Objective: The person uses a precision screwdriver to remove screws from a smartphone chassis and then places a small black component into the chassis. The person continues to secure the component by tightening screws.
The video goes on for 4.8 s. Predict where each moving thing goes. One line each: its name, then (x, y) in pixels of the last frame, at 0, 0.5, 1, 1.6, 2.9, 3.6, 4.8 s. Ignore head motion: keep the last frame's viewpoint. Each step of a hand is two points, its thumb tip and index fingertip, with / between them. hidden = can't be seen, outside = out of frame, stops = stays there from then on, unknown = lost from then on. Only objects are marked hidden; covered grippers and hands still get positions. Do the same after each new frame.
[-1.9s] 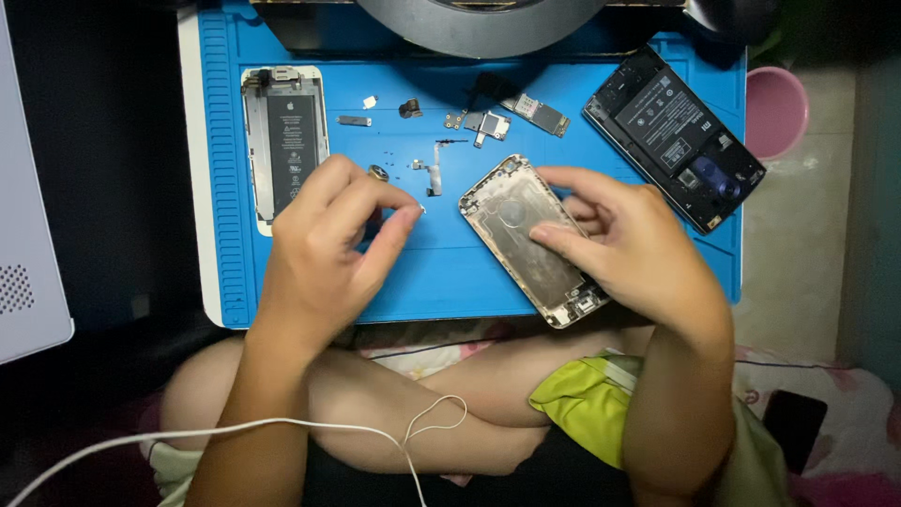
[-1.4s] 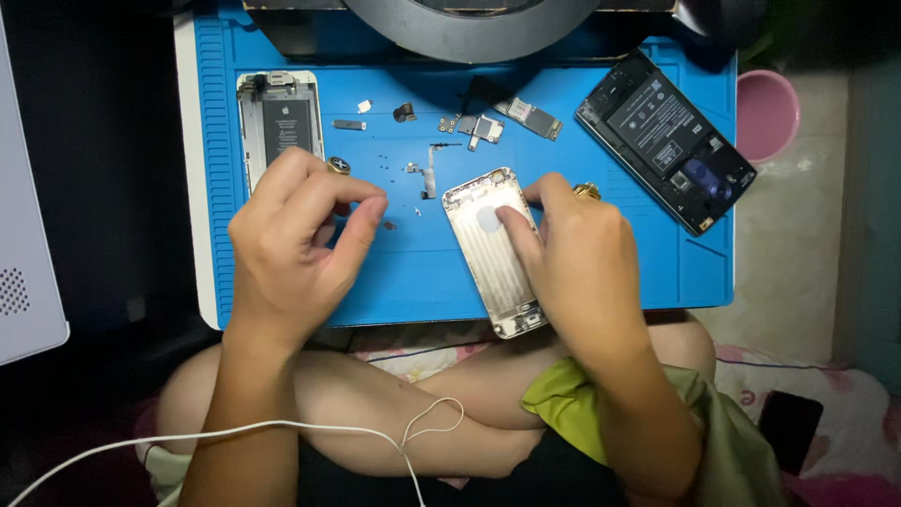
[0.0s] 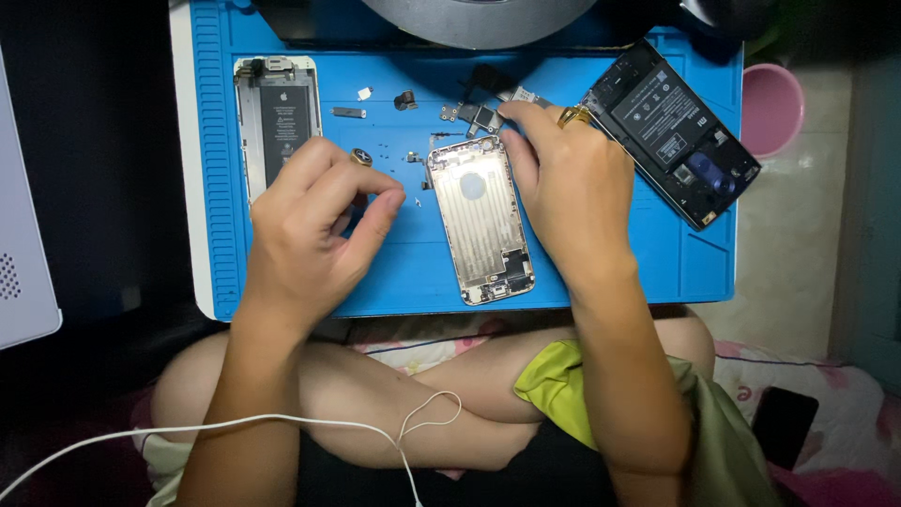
gold precision screwdriver: (359, 165) (425, 214) (448, 226) (453, 224) (459, 218) (453, 213) (432, 198)
small black speaker module: (479, 117) (479, 117) (477, 119) (477, 118) (478, 117) (483, 111) (495, 233)
left hand: (394, 186)/(392, 195) (465, 243)/(465, 218) (463, 255)/(480, 233) (473, 250)/(471, 236) (478, 249)/(469, 238) (458, 243)/(461, 230) (480, 240)/(478, 229)
right hand: (509, 133)/(507, 109) (496, 141)/(503, 120) (495, 138)/(497, 121) (467, 133)/(513, 129) (509, 107)/(512, 111) (473, 123)/(506, 110) (512, 223)/(507, 210)

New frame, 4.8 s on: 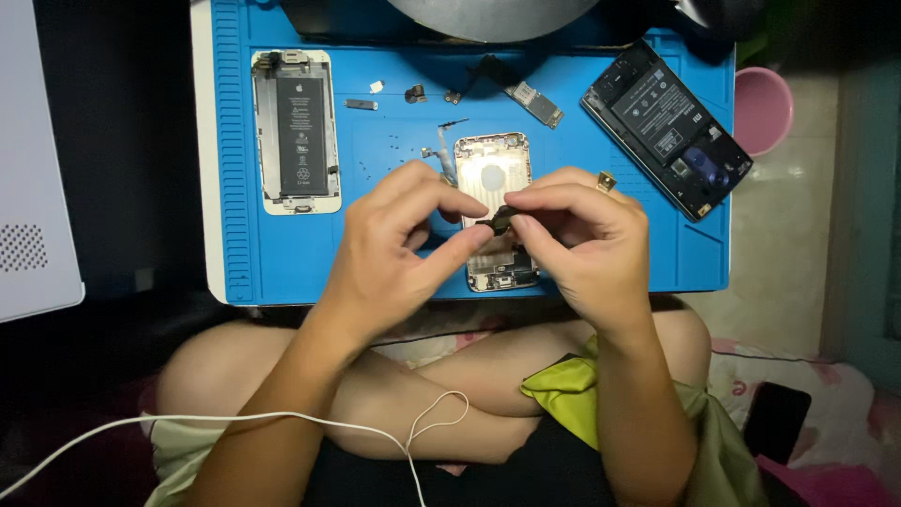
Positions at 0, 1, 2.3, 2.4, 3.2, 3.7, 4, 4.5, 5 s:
silver phone chassis: (497, 208) (499, 210) (496, 189) stops
gold precision screwdriver: (439, 186) (453, 203) (475, 221) stops
small black speaker module: (500, 221) (502, 235) (512, 247) stops
left hand: (486, 227)/(483, 216) (482, 236)/(475, 226) (493, 258)/(485, 247) (494, 259)/(485, 247) (492, 257)/(484, 244) (495, 250)/(482, 243) (499, 256)/(482, 244) (501, 258)/(484, 247) (499, 254)/(487, 249)
right hand: (515, 213)/(510, 200) (532, 304)/(516, 237) (523, 270)/(538, 228) (524, 272)/(536, 229) (523, 278)/(518, 226) (516, 268)/(521, 225) (523, 263)/(522, 226) (521, 262)/(521, 225) (512, 287)/(523, 232)

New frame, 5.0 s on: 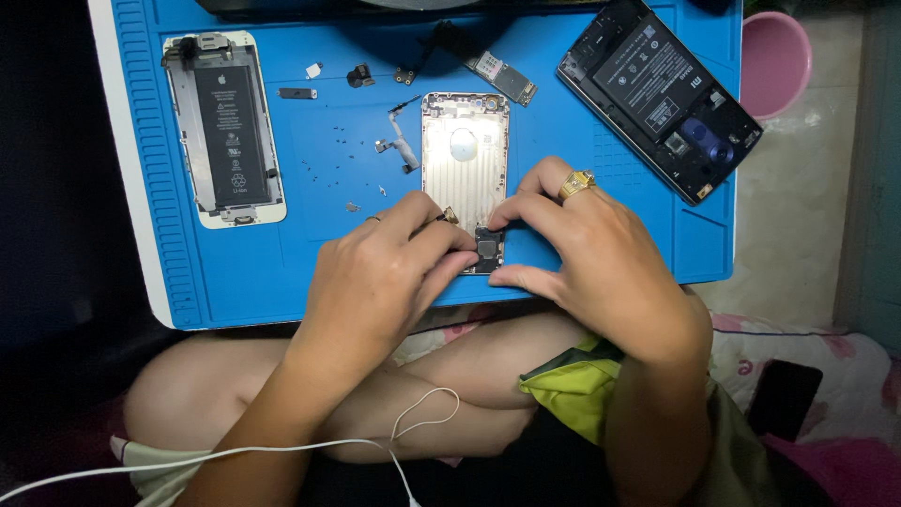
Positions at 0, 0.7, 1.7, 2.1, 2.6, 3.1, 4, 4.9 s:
gold precision screwdriver: (446, 217) (437, 227) (438, 233) (216, 169) (259, 178) (187, 123) (247, 125) (240, 121)
left hand: (470, 253)/(457, 248) (468, 255)/(458, 250) (458, 251)/(474, 242) (209, 175)/(184, 89) (297, 192)/(254, 118) (216, 122)/(77, 47) (271, 125)/(162, 45) (255, 119)/(152, 39)
right hand: (488, 287)/(498, 225) (488, 281)/(498, 226) (493, 244)/(495, 230) stops

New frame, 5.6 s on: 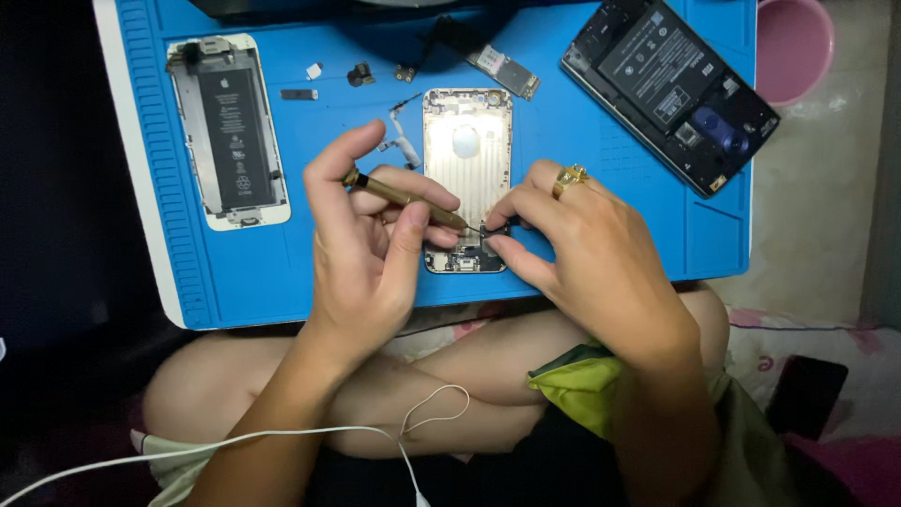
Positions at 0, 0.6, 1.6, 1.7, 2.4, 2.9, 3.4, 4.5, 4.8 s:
gold precision screwdriver: (408, 201) (414, 203) (414, 205) (415, 205) (470, 230) (501, 222) (509, 227) (500, 217) (495, 216)
left hand: (423, 208)/(381, 134) (430, 210)/(391, 140) (429, 212)/(389, 142) (427, 212)/(388, 142) (470, 238)/(481, 190) (491, 244)/(545, 216) (504, 239)/(548, 235) (478, 229)/(536, 226) (488, 238)/(534, 218)
right hand: (494, 245)/(503, 223) (494, 242)/(501, 222) (493, 241)/(502, 222) (493, 242)/(502, 222) (496, 242)/(502, 224) (504, 237)/(526, 235) (511, 244)/(512, 223) (507, 236)/(516, 230) (514, 246)/(519, 235)

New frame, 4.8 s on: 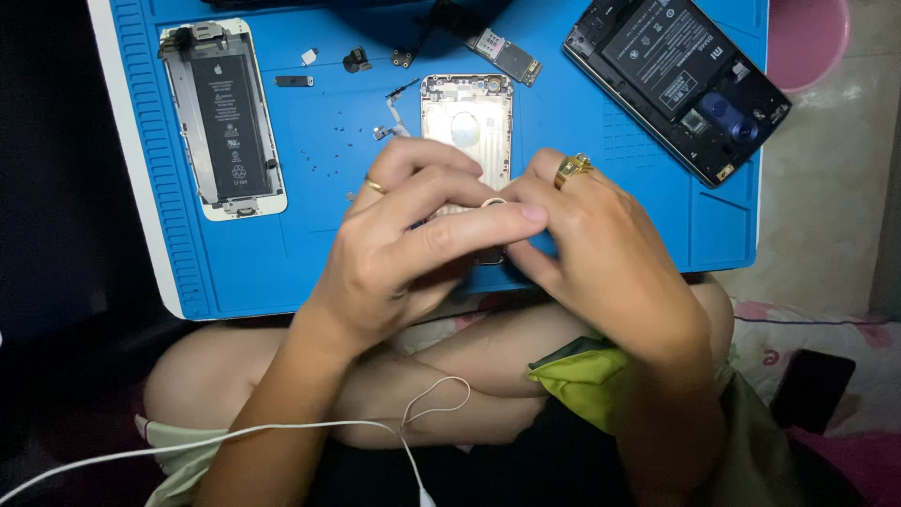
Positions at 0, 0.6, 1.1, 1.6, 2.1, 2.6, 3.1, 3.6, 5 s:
gold precision screwdriver: (493, 206) (492, 216) (478, 218) (494, 212) (504, 220) (502, 210) (490, 198) (498, 204) (459, 207)
left hand: (485, 228)/(532, 209) (495, 259)/(537, 224) (497, 231)/(517, 209) (517, 250)/(538, 214) (506, 252)/(541, 229) (500, 241)/(536, 216) (487, 236)/(518, 205) (485, 232)/(525, 217) (474, 219)/(454, 181)
right hand: (515, 237)/(519, 226) (504, 235)/(524, 228) (502, 267)/(506, 218) (498, 261)/(513, 232) (499, 263)/(524, 243) (498, 265)/(514, 230) (498, 274)/(491, 210) (498, 270)/(506, 228) (493, 279)/(506, 220)

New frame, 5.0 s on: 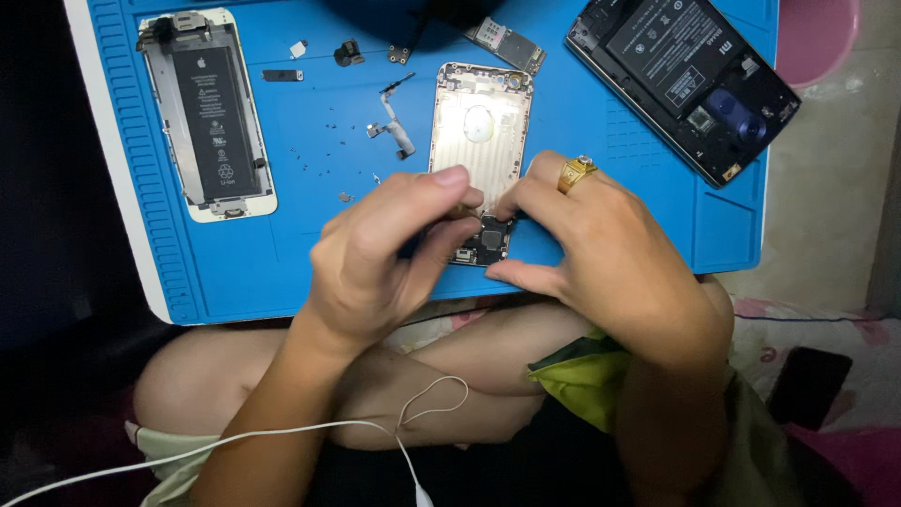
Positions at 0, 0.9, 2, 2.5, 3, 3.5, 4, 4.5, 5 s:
silver phone chassis: (479, 159) (476, 163) (478, 155) (478, 158) (477, 157) (477, 158) (478, 158) (477, 162) (475, 184)
gold precision screwdriver: (458, 210) (451, 200) (498, 228) (494, 222) (506, 228) (495, 222) (493, 212) (410, 190) (367, 173)
small black speaker module: (491, 239) (491, 239) (491, 239) (491, 239) (491, 239) (491, 239) (491, 239) (491, 239) (490, 260)
left hand: (472, 222)/(452, 183) (472, 217)/(439, 169) (485, 252)/(535, 236) (481, 248)/(533, 229) (513, 265)/(546, 234) (489, 253)/(534, 227) (485, 234)/(528, 218) (433, 214)/(360, 130) (396, 194)/(302, 88)
right hand: (492, 280)/(506, 220) (493, 280)/(510, 226) (499, 264)/(505, 233) (494, 262)/(521, 238) (501, 258)/(526, 246) (494, 263)/(528, 243) (495, 270)/(525, 232) (489, 277)/(505, 213) (500, 294)/(515, 287)

